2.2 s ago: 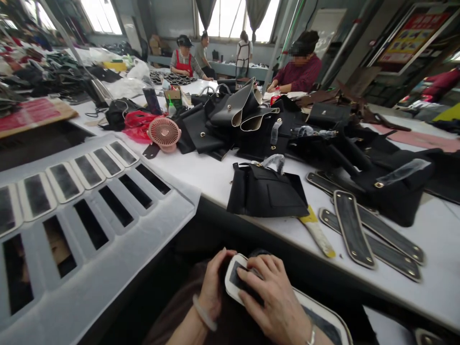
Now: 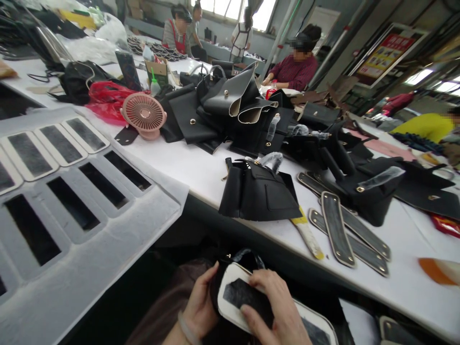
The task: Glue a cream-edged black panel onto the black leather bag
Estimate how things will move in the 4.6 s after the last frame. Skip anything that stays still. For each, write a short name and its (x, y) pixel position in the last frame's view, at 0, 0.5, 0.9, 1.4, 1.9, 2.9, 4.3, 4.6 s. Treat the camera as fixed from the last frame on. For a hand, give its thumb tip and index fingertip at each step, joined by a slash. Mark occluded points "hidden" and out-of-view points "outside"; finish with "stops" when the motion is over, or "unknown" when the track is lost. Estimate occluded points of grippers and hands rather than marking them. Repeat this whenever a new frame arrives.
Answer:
cream-edged black panel: (275, 314) (279, 320) (277, 335) (282, 324) (282, 328) (286, 328) (283, 322) (280, 323)
black leather bag: (219, 321) (219, 312) (228, 343) (219, 321) (221, 329) outside outside outside
left hand: (223, 262)/(235, 269) (224, 265)/(234, 269) (226, 267)/(235, 270) (228, 268)/(238, 274) (228, 269)/(235, 275) (231, 286)/(230, 274) (222, 287)/(206, 302) (222, 283)/(206, 302)
right hand: (244, 304)/(247, 282) (237, 285)/(248, 280) (238, 281)/(250, 288) (234, 289)/(231, 268) (236, 272)/(243, 281) (237, 275)/(246, 293) (230, 274)/(237, 272) (230, 276)/(235, 274)

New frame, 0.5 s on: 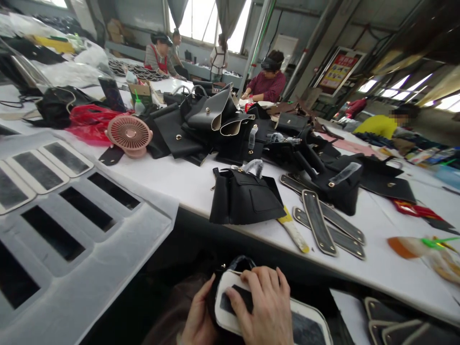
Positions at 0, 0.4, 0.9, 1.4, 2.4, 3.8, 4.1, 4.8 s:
cream-edged black panel: (272, 314) (271, 329) (274, 317) (273, 320) (277, 320) (276, 316) (273, 318) (273, 322)
black leather bag: (217, 321) outside (217, 330) (220, 337) outside outside outside outside
left hand: (219, 274)/(229, 276) (222, 275)/(230, 277) (223, 275)/(233, 280) (223, 277)/(230, 281) (225, 290)/(225, 280) (217, 293)/(203, 311) (217, 290)/(202, 312) (216, 295)/(200, 314)
right hand: (232, 289)/(241, 283) (233, 285)/(244, 289) (229, 293)/(224, 273) (229, 275)/(236, 283) (229, 278)/(239, 294) (225, 280)/(231, 277) (225, 282)/(229, 280) (224, 306)/(224, 297)

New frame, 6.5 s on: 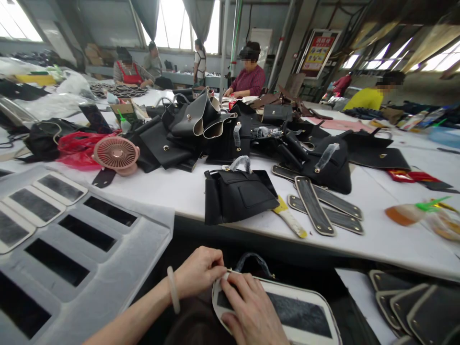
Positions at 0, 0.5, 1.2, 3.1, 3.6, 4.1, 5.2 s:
cream-edged black panel: (277, 310) (278, 310) (280, 310) (268, 303) (272, 294) (269, 294) (268, 298)
black leather bag: (262, 274) (264, 273) (269, 274) (266, 270) (276, 267) stops
left hand: (223, 269)/(220, 277) (223, 267)/(221, 276) (222, 296)/(209, 306) unknown
right hand: (224, 315)/(218, 282) (223, 315)/(220, 284) (232, 300)/(221, 292) (354, 329)/(355, 320) unknown

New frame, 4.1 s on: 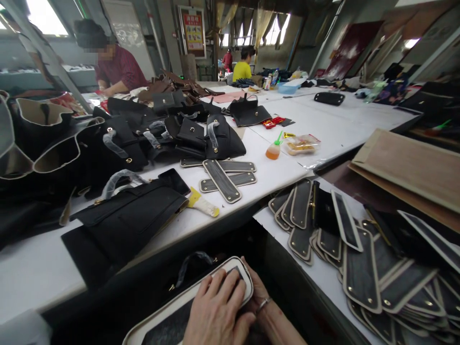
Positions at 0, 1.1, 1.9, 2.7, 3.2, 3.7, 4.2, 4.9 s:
cream-edged black panel: (185, 310) (183, 317) (181, 322) (181, 326) (180, 327) (180, 320) (184, 311) (185, 310)
black leather bag: (190, 272) (189, 275) (182, 280) (184, 282) (183, 281) (185, 279) (188, 274) (189, 272)
left hand: (253, 311)/(248, 283) (251, 309)/(247, 281) (250, 304)/(245, 271) (230, 291)/(245, 277) (233, 295)/(245, 279) (235, 294)/(247, 275) (232, 294)/(247, 270) (232, 301)/(250, 282)
right hand: (241, 256)/(225, 264) (240, 257)/(224, 271) (233, 262)/(245, 275) (240, 283)/(252, 299) (245, 285)/(256, 310) (257, 261)/(251, 284) (246, 260)/(229, 264) (246, 262)/(226, 267)

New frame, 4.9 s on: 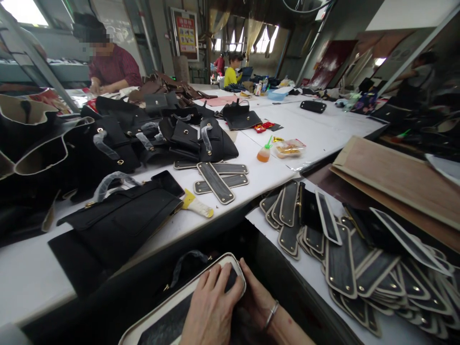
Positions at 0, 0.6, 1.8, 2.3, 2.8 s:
cream-edged black panel: (182, 309) (183, 309) (225, 259) (208, 284) (183, 321)
black leather bag: (185, 271) (186, 273) hidden hidden (178, 290)
right hand: (240, 258)/(221, 265) (237, 262)/(224, 256) (229, 268)/(227, 253) unknown

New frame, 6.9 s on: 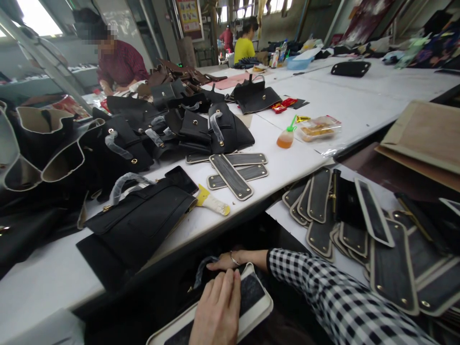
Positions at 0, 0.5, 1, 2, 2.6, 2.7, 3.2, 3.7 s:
cream-edged black panel: (212, 314) (210, 323) (207, 342) (210, 333) (208, 336) (208, 337) (205, 337) outside
black leather bag: (201, 283) (202, 283) (202, 294) (189, 293) (189, 304) (188, 304) (186, 307) (186, 312)
left hand: (232, 297)/(239, 273) (229, 297)/(237, 273) (174, 329)/(187, 301) (186, 272)/(188, 265) (177, 335)/(182, 319) (176, 335)/(181, 320) (178, 335)/(183, 326) (176, 343)/(179, 343)
right hand: (208, 265)/(214, 266) (208, 239)/(215, 245) (193, 283)/(209, 285) (185, 302)/(187, 303) (184, 304)/(200, 310) (183, 304)/(200, 311) (190, 309)/(187, 313) (188, 316)/(194, 317)

